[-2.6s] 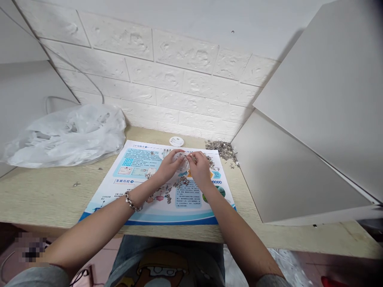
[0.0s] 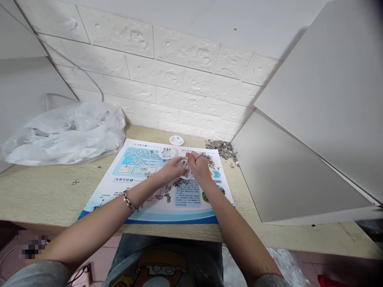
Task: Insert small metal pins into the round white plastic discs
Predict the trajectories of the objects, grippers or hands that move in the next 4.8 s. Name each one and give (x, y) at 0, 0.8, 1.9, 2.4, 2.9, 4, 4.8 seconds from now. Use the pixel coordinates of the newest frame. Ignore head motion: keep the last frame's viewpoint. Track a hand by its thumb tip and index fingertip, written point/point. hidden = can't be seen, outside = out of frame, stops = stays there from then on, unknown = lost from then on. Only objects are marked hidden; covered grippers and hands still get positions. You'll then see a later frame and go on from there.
round white plastic disc: (185, 168) (185, 167) (187, 165) (184, 161) (182, 153) (177, 161) (177, 163)
left hand: (187, 172)/(190, 162) (187, 170)/(190, 161) (186, 166)/(188, 159) (188, 168)/(188, 148) (184, 157)/(178, 162) (180, 155)/(177, 157) (181, 159)/(181, 159)
right hand: (187, 154)/(191, 164) (194, 151)/(192, 162) (200, 150)/(194, 160) (189, 153)/(189, 153) (190, 153)/(186, 158) (185, 156)/(185, 166) (185, 160)/(186, 170)

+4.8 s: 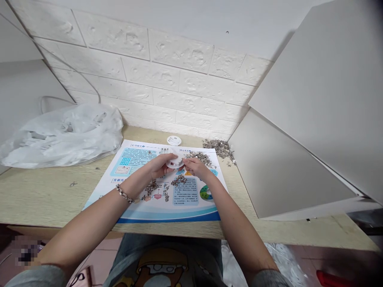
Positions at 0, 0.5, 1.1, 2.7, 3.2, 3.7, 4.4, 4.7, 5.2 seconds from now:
round white plastic disc: (175, 163) (175, 163) (175, 156) (113, 253) hidden hidden hidden hidden hidden
round white plastic disc: (174, 140) (174, 140) (174, 140) (174, 140) (174, 140) (174, 140) (176, 155) (171, 160) (186, 150)
left hand: (178, 159)/(179, 159) (180, 158)/(180, 162) (180, 156)/(179, 156) (112, 244)/(112, 249) (155, 260)/(165, 258) (168, 131)/(168, 134) (174, 153)/(170, 151) (160, 142)/(163, 148) (165, 155)/(163, 153)
right hand: (182, 159)/(184, 170) (182, 161)/(182, 172) (183, 158)/(182, 170) (188, 152)/(183, 159) (191, 152)/(186, 154) (194, 152)/(191, 150) (183, 155)/(183, 155) (179, 159)/(181, 163) (192, 153)/(195, 157)

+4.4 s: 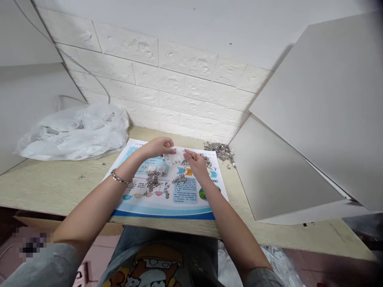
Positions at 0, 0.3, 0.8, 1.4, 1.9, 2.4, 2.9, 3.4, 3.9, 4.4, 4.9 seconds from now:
round white plastic disc: (169, 159) (164, 151) (167, 154) (171, 150) (171, 150) (171, 151) (173, 152) (172, 150) (172, 151) (172, 150) (168, 148)
round white plastic disc: (178, 155) (173, 159) (188, 151) stops
left hand: (176, 152)/(172, 150) (164, 142)/(165, 147) (167, 154)/(165, 153) (167, 150)/(168, 149) (166, 151)/(167, 150) (166, 151)/(168, 149) (167, 151)/(168, 149) (166, 150)/(167, 149) (166, 150)/(166, 149) (166, 152)/(166, 148) (166, 154)/(167, 144)
right hand: (185, 155)/(184, 155) (180, 158)/(182, 163) (193, 153)/(196, 158) (193, 153)/(193, 161) (195, 153)/(195, 160) (195, 152)/(197, 159) stops

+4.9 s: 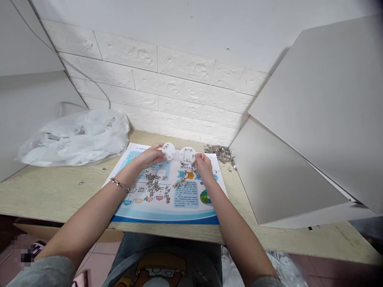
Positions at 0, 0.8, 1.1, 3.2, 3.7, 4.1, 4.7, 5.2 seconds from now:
round white plastic disc: hidden hidden hidden hidden hidden hidden (172, 158) (177, 165)
left hand: (166, 157)/(168, 147) (168, 151)/(168, 150) (174, 156)/(172, 150) unknown
right hand: (196, 155)/(196, 159) (196, 155)/(196, 159) (194, 155)/(194, 161) (197, 150)/(192, 158) (195, 153)/(194, 163) (188, 159)/(192, 169) (185, 167)/(189, 172) (184, 162)/(185, 165)

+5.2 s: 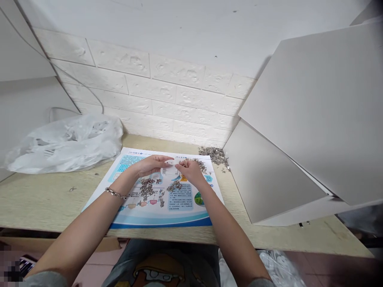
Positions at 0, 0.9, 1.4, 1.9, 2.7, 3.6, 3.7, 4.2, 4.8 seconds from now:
round white plastic disc: (171, 168) (167, 160) (171, 173) (172, 172) stops
left hand: (170, 164)/(174, 159) (168, 155)/(167, 158) (174, 169)/(174, 172) (175, 167)/(172, 172) (176, 165)/(179, 166) (177, 169)/(178, 166) (177, 170)/(179, 166) (178, 170)/(180, 166) (175, 168)/(177, 166)
right hand: (177, 165)/(179, 168) (179, 176)/(180, 180) (177, 163)/(179, 165) (175, 165)/(176, 166) (178, 163)/(179, 165) (182, 167)/(183, 170) (181, 167)/(183, 170) (182, 169)/(182, 169) (180, 168)/(180, 168)

